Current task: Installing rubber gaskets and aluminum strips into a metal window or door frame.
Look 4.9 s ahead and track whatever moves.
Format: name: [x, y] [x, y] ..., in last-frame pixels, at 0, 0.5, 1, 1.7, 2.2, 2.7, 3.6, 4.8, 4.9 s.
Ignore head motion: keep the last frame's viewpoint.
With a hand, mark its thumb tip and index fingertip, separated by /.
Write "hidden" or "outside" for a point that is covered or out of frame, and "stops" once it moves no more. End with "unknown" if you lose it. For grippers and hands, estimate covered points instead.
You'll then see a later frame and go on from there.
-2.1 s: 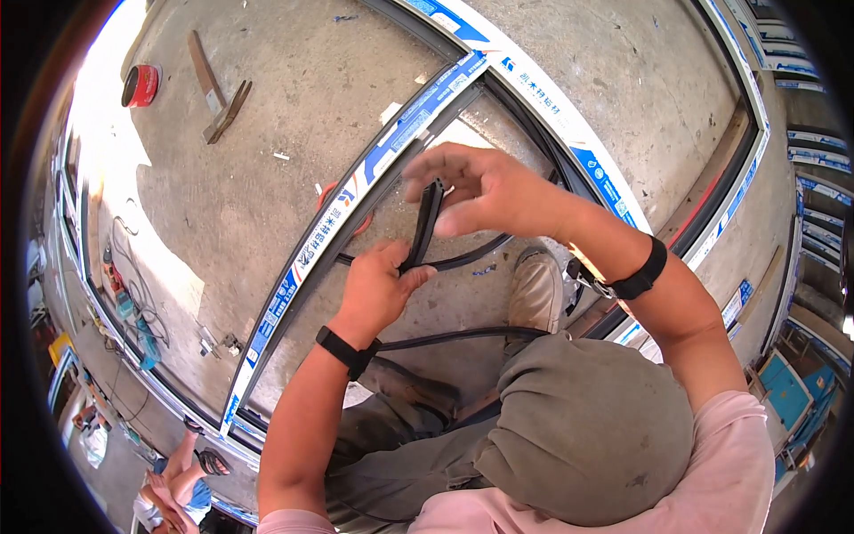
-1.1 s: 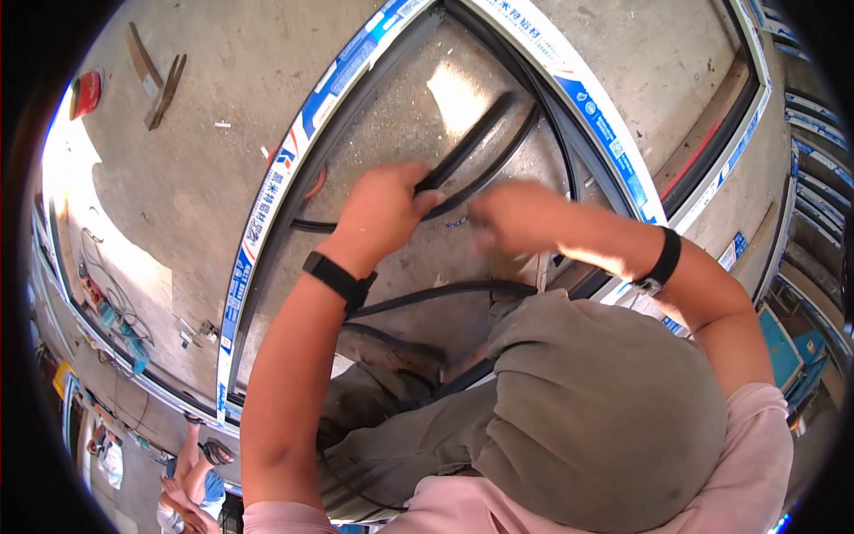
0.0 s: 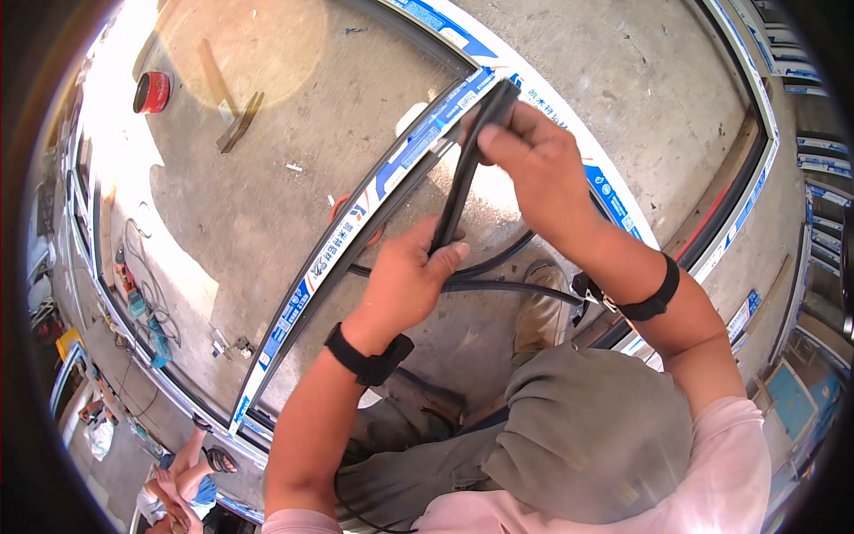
black rubber gasket strip: [458, 194] [261, 261] [385, 281] [406, 210] [403, 221] [396, 267] [398, 240] [382, 263] [375, 273]
left hand: [462, 242]/[454, 231] [64, 321]/[53, 308] [257, 322]/[245, 283] [405, 237]/[397, 217] [461, 118]/[445, 94] [461, 123]/[450, 94] [462, 124]/[452, 94] [422, 170]/[407, 142] [418, 173]/[398, 154]
right hand: [477, 137]/[466, 133] [443, 301]/[425, 272] [428, 265]/[425, 257] [440, 149]/[442, 149] [435, 140]/[433, 143] [431, 148]/[423, 156] [450, 144]/[443, 149] [395, 212]/[395, 215] [395, 208]/[396, 215]

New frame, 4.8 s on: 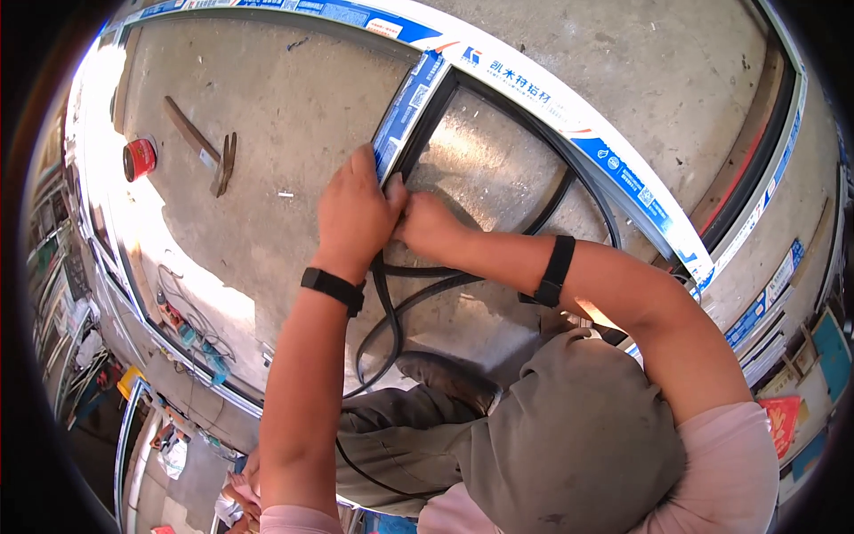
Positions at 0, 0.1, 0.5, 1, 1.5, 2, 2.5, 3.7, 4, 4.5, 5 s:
black rubber gasket strip: [380, 278] [378, 287] [378, 296] [378, 291] [377, 286] [373, 293] [379, 228] [354, 271] [356, 289] [384, 306] [370, 340]
left hand: [399, 173]/[375, 149] [397, 175]/[372, 161] [401, 160]/[376, 151] [410, 146]/[385, 134] [420, 130]/[391, 123] [383, 206]/[359, 177] [366, 246]/[345, 228] [360, 300]/[348, 288] [315, 363]/[308, 366] [394, 350]/[374, 334] [379, 377]/[387, 388]
right hand: [384, 221]/[388, 220] [385, 215]/[390, 219] [379, 209]/[382, 219] [377, 214]/[379, 223] [373, 214]/[378, 223] [370, 257]/[374, 258] [369, 259]/[362, 265] [392, 184]/[370, 173] [404, 165]/[377, 154] [401, 176]/[354, 183] [350, 300]/[332, 310]

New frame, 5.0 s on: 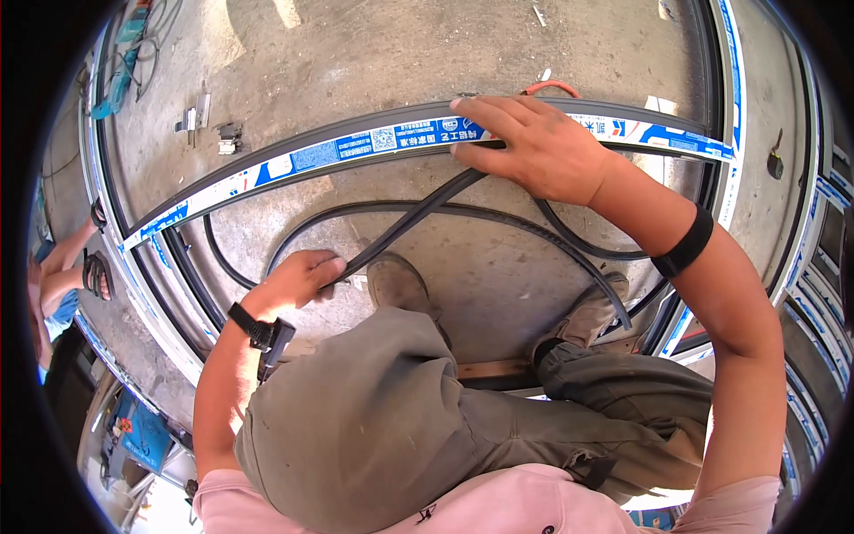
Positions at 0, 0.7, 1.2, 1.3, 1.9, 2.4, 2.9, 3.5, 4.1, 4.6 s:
black rubber gasket strip: [420, 211] [362, 163] [336, 170] [332, 171] [363, 161] [379, 158] [413, 150] [455, 148] [489, 147] [512, 144]
left hand: [342, 262]/[334, 282] [283, 207]/[279, 198] [283, 193]/[278, 191] [285, 192]/[277, 193] [361, 165]/[354, 122] [374, 158]/[370, 132] [402, 152]/[400, 126] [429, 151]/[421, 130] [462, 145]/[456, 122] [474, 144]/[472, 120]
right hand: [495, 156]/[463, 141] [465, 145]/[449, 123] [380, 161]/[371, 134] [373, 157]/[371, 139] [389, 149]/[393, 134] [400, 151]/[406, 131] [435, 137]/[439, 122] [476, 142]/[477, 125] [521, 137]/[526, 119] [546, 137]/[550, 118]

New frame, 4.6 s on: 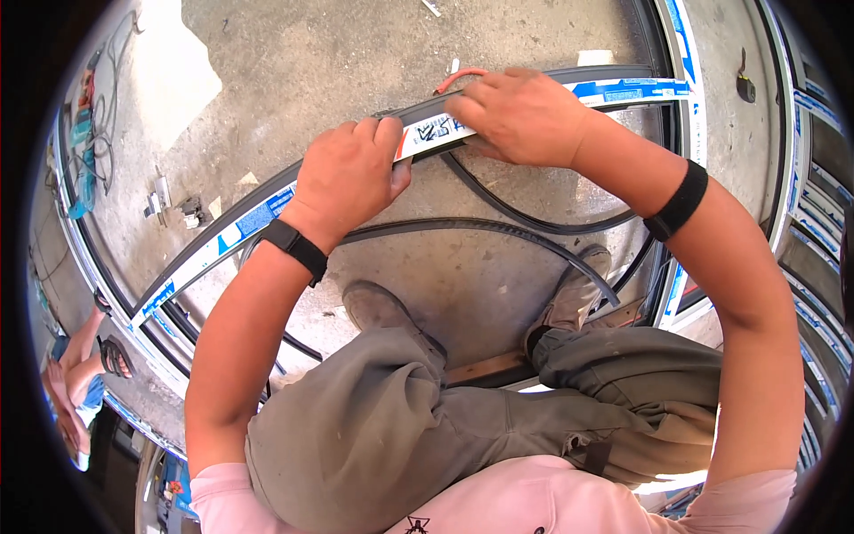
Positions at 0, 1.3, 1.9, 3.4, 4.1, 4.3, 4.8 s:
black rubber gasket strip: [434, 151] [578, 109] stops
black rubber gasket strip: [420, 223] [420, 223] [472, 220] [583, 256] [562, 304] [566, 308] [572, 309]
left hand: [400, 161]/[389, 138] [321, 187]/[355, 131] [665, 141]/[688, 114] [756, 272]/[741, 257] [587, 329]/[590, 317] [594, 336]/[591, 329] [594, 334]/[591, 329]
right hand: [469, 132]/[467, 111] [666, 156]/[661, 132] [655, 296]/[661, 281] [505, 454]/[507, 442] [629, 323]/[639, 335] stops

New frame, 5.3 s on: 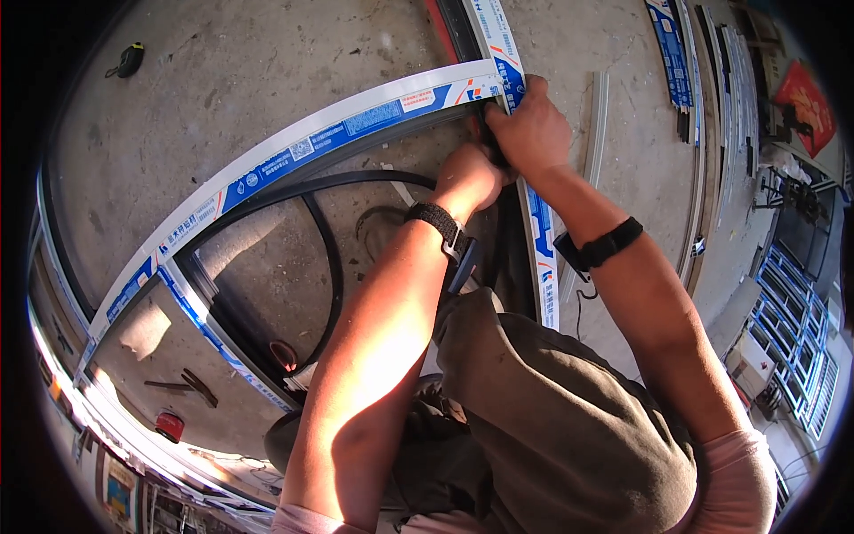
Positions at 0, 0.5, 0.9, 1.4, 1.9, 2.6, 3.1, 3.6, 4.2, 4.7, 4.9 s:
black rubber gasket strip: [498, 158] [508, 210] [512, 215] [511, 225] [516, 239] [520, 248] [534, 286] stops
black rubber gasket strip: [310, 186] [310, 186] [310, 186] [310, 186] [310, 186] [310, 186] [300, 188] [309, 185] [392, 134] [253, 230] [248, 230]
left hand: [516, 172]/[503, 167] [503, 149]/[499, 145] [493, 142]/[499, 138] [516, 187]/[506, 171] [513, 177]/[510, 171] [516, 220]/[514, 211] [434, 189]/[438, 171] [410, 162]/[399, 148] [393, 152]/[382, 129] [446, 106]/[436, 68] [448, 107]/[436, 69]
right hand: [494, 109]/[529, 90] [494, 114]/[532, 80] [499, 118]/[533, 89] [501, 108]/[536, 93] [509, 138]/[544, 112] [510, 163]/[542, 113] [495, 111]/[510, 76] [474, 145]/[481, 126] [423, 109]/[414, 111] [415, 120]/[401, 119] [420, 119]/[406, 118]

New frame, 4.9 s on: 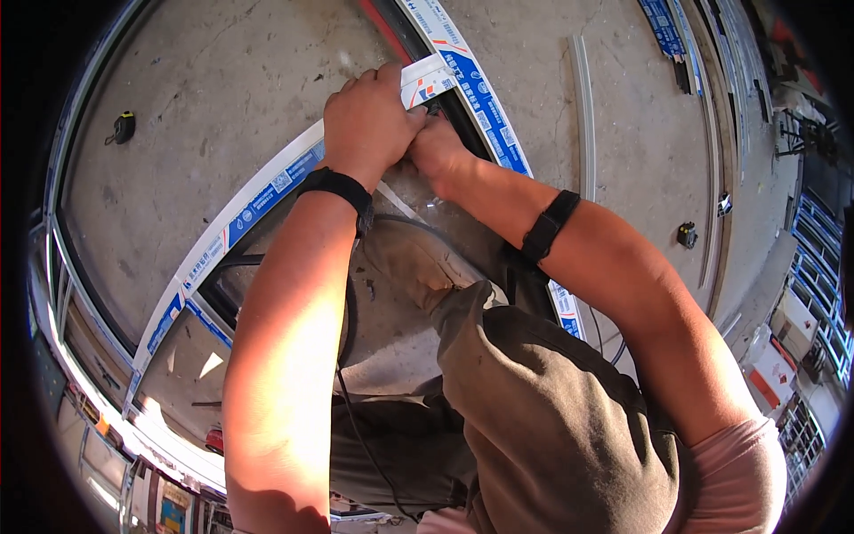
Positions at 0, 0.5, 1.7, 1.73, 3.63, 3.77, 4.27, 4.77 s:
black rubber gasket strip: [254, 259] [256, 258] [302, 197] [301, 195] [300, 194] [295, 194] [297, 200] [288, 201]
left hand: [414, 109]/[394, 75] [423, 103]/[400, 69] [323, 166]/[332, 163] [325, 164]/[335, 161] [276, 206]/[286, 197] [269, 213]/[280, 202] [284, 207]/[292, 200] [281, 201]/[291, 194]
right hand: [392, 126]/[380, 127] [395, 124]/[389, 126] [399, 127]/[398, 134] [397, 131]/[398, 133] [430, 83]/[395, 58] [443, 74]/[406, 50] [369, 134]/[325, 100] [333, 157]/[292, 124]

